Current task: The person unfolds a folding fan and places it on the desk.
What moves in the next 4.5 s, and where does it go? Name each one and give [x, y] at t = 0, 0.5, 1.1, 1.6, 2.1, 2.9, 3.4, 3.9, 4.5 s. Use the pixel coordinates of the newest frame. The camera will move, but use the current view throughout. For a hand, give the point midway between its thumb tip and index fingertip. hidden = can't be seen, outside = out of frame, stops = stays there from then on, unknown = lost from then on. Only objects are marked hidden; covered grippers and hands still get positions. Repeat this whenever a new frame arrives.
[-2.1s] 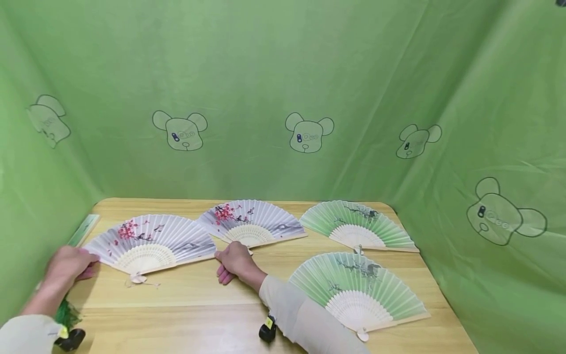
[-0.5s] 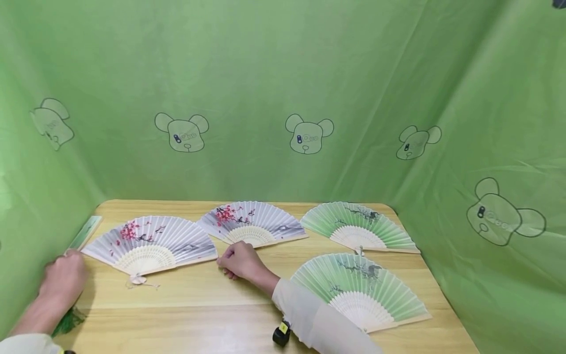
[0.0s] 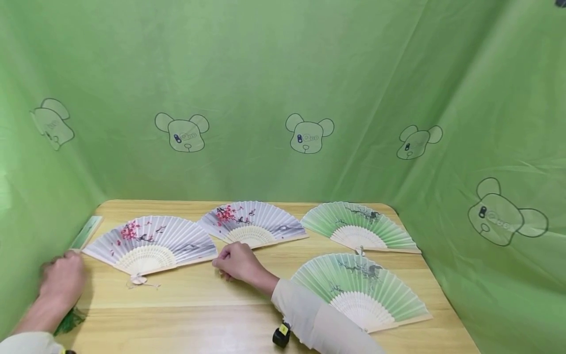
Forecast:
green folding fan with green tassel: [78, 244] [79, 248] [79, 250] [79, 251] [80, 253] [91, 254] [96, 259] [107, 263] [125, 265]
right hand: [230, 263] [225, 259] [222, 256] [216, 254] [211, 248] [207, 241] [206, 237] [198, 241] [197, 241]

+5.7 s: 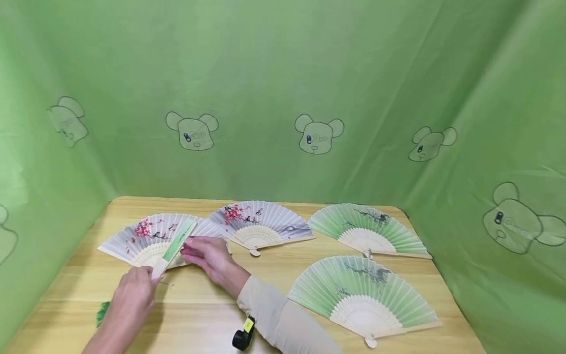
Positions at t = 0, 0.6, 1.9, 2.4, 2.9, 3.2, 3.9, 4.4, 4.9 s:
green folding fan with green tassel: [165, 260] [161, 262] [191, 249] [215, 247] [236, 249] [250, 251] [267, 264] [269, 269] [269, 265]
left hand: [169, 273] [167, 274] [200, 262] [223, 261] [243, 263] [255, 265] [271, 280] [274, 288] [272, 279]
right hand: [201, 239] [194, 239] [220, 228] [242, 230] [263, 234] [276, 236] [295, 249] stops

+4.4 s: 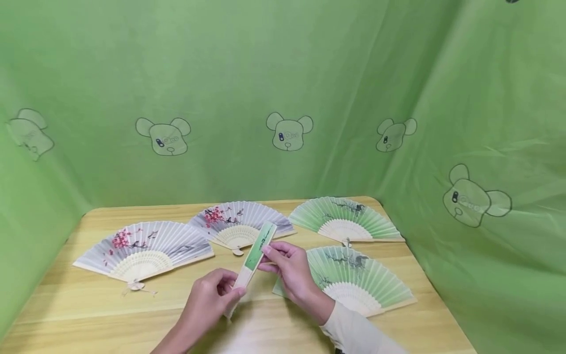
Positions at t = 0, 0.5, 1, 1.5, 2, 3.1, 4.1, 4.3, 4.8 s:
green folding fan with green tassel: [250, 265] [250, 261] [255, 253] [256, 251] [257, 248] [254, 243] [252, 241] stops
left hand: [256, 283] [255, 275] [261, 268] [264, 265] [264, 264] [263, 263] [260, 262] stops
right hand: [277, 247] [277, 243] [273, 253] [272, 258] [272, 256] [274, 253] [277, 253] stops

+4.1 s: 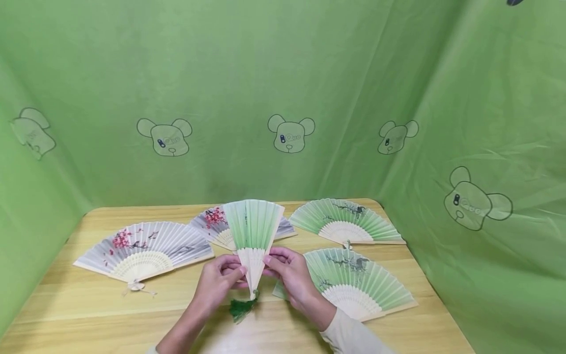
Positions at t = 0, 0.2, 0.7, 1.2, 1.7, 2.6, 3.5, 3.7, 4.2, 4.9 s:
green folding fan with green tassel: [253, 242] [253, 242] [252, 240] [250, 239] [250, 239] [247, 235] [244, 231] [244, 230] [243, 228] [243, 224]
left hand: [260, 264] [259, 264] [257, 262] [256, 262] [255, 263] [251, 263] [245, 260] stops
right hand: [278, 255] [277, 254] [279, 254] [280, 253] [281, 252] [283, 252] [285, 249] stops

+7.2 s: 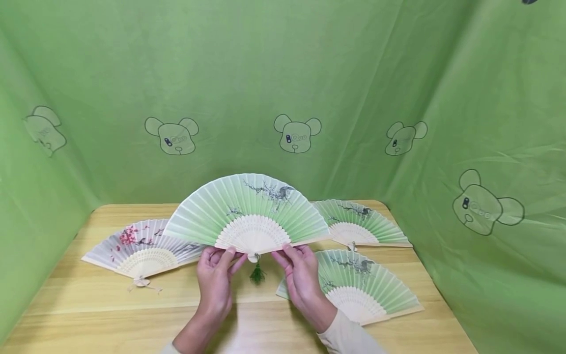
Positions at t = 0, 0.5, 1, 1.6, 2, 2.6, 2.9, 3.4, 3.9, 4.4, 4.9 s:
green folding fan with green tassel: [250, 214] [252, 216] [250, 220] [253, 225] [248, 224] [241, 225] [233, 226] [220, 231] [214, 246] [209, 264] [206, 284]
left hand: [245, 244] [237, 238] [226, 238] [221, 240] [208, 243] [196, 252] [185, 256] [165, 265] [155, 279] [149, 302] [142, 322]
right hand: [299, 241] [300, 239] [304, 237] [314, 242] [320, 240] [322, 239] [322, 240] [316, 245] [312, 257] [306, 278] [304, 302]

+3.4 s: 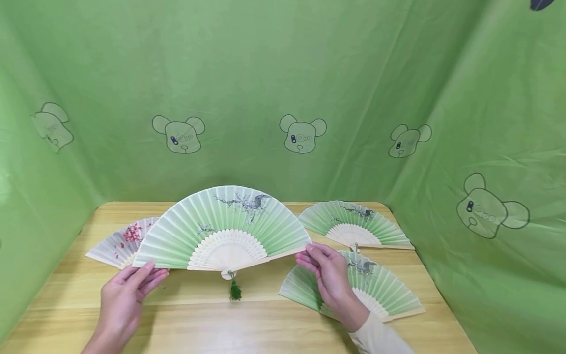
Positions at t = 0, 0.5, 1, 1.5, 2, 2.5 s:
green folding fan with green tassel: [225, 229] [218, 244] [213, 262] [209, 282] [208, 294] hidden
left hand: [170, 262] [160, 276] [153, 299] [146, 319] [141, 328] unknown
right hand: [320, 245] [316, 257] [309, 278] [307, 302] [305, 315] unknown

